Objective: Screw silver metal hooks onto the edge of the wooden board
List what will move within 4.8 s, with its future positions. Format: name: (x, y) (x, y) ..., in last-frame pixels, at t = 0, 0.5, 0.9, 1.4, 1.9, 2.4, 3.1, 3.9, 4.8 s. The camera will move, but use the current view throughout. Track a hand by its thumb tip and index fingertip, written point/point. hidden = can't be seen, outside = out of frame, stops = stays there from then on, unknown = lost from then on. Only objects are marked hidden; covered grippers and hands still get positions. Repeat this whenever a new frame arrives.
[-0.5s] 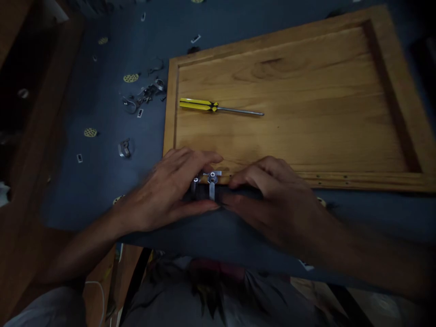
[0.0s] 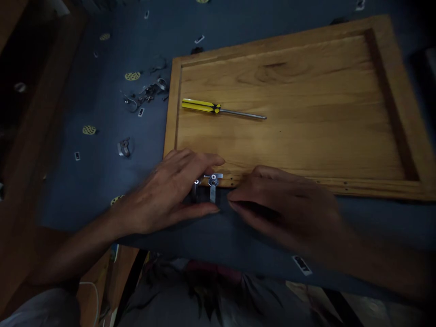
silver metal three-hook rail: (198, 184) (200, 183) (200, 183) (209, 183) (209, 183) (210, 187) (199, 183) stops
left hand: (222, 212)/(229, 168) (221, 208)/(226, 170) (222, 210)/(229, 171) (221, 207)/(230, 172) (222, 207)/(232, 173) (219, 205)/(227, 171) (220, 208)/(225, 160) stops
right hand: (233, 201)/(228, 205) (227, 180)/(220, 184) (224, 182)/(215, 188) (224, 183)/(218, 191) (227, 184)/(217, 192) (221, 185)/(212, 185) (230, 189)/(222, 189) (227, 183)/(221, 188) (225, 193)/(220, 193)

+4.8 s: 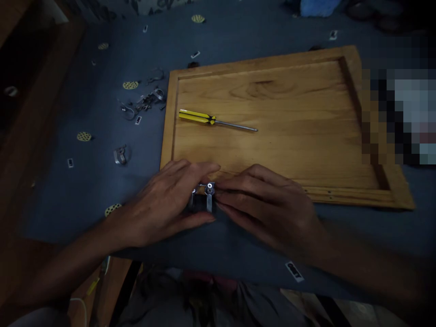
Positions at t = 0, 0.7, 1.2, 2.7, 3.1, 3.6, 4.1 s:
yellow and black screwdriver: (213, 121) (213, 121) (213, 121) (208, 117) (216, 108) (214, 110) (214, 114)
left hand: (217, 217)/(222, 170) (215, 214)/(223, 172) (198, 153)/(200, 133) (184, 124)/(187, 118) (206, 109)/(189, 103) (207, 106)/(188, 102) (201, 115)/(189, 110)

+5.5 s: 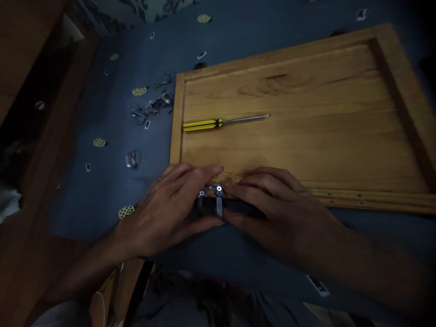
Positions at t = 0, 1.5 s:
left hand: (224, 219)/(226, 174) (191, 130)/(191, 127)

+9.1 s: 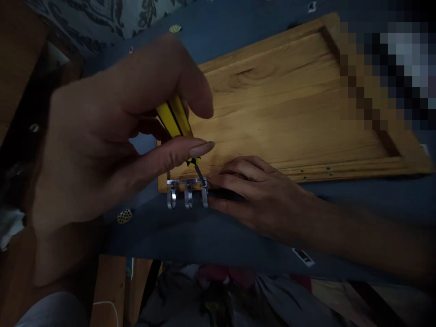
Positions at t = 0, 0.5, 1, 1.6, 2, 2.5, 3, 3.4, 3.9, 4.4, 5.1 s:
yellow and black screwdriver: (183, 134) (183, 134) (180, 137) (178, 138) (161, 147) hidden (165, 150) (174, 145) (173, 138) (174, 137) (176, 135)
left hand: (213, 147)/(228, 114) (215, 156)/(231, 111) (206, 155)/(220, 111) (215, 152)/(199, 116) (185, 146)/(167, 97) unknown

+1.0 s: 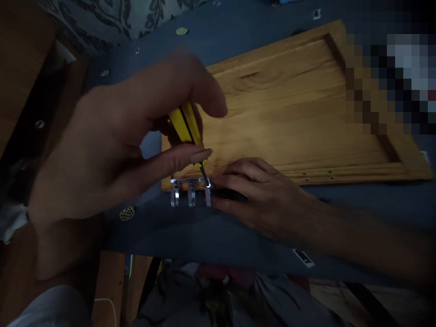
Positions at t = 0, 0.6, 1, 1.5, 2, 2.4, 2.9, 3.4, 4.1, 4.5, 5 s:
yellow and black screwdriver: (191, 136) (187, 138) (171, 145) hidden (175, 148) (184, 144) (184, 138) (184, 136) (184, 135) (190, 139) (190, 141)
left hand: (214, 155)/(232, 113) (224, 152)/(208, 117) (194, 146)/(181, 98) unknown

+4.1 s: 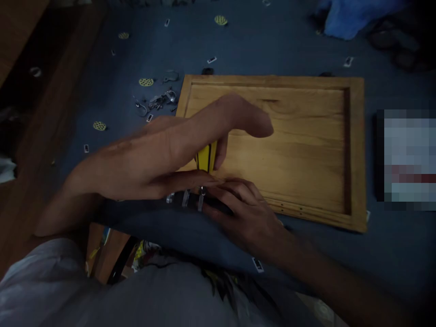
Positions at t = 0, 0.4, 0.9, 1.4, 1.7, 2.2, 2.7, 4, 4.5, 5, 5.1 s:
yellow and black screwdriver: (206, 159) (209, 162) (208, 164) (206, 168) (204, 171) (206, 167) (211, 179) (202, 172) (209, 180) (207, 175) (207, 175)
left hand: (226, 176)/(263, 135) (230, 178)/(256, 138) (230, 184)/(253, 136) unknown

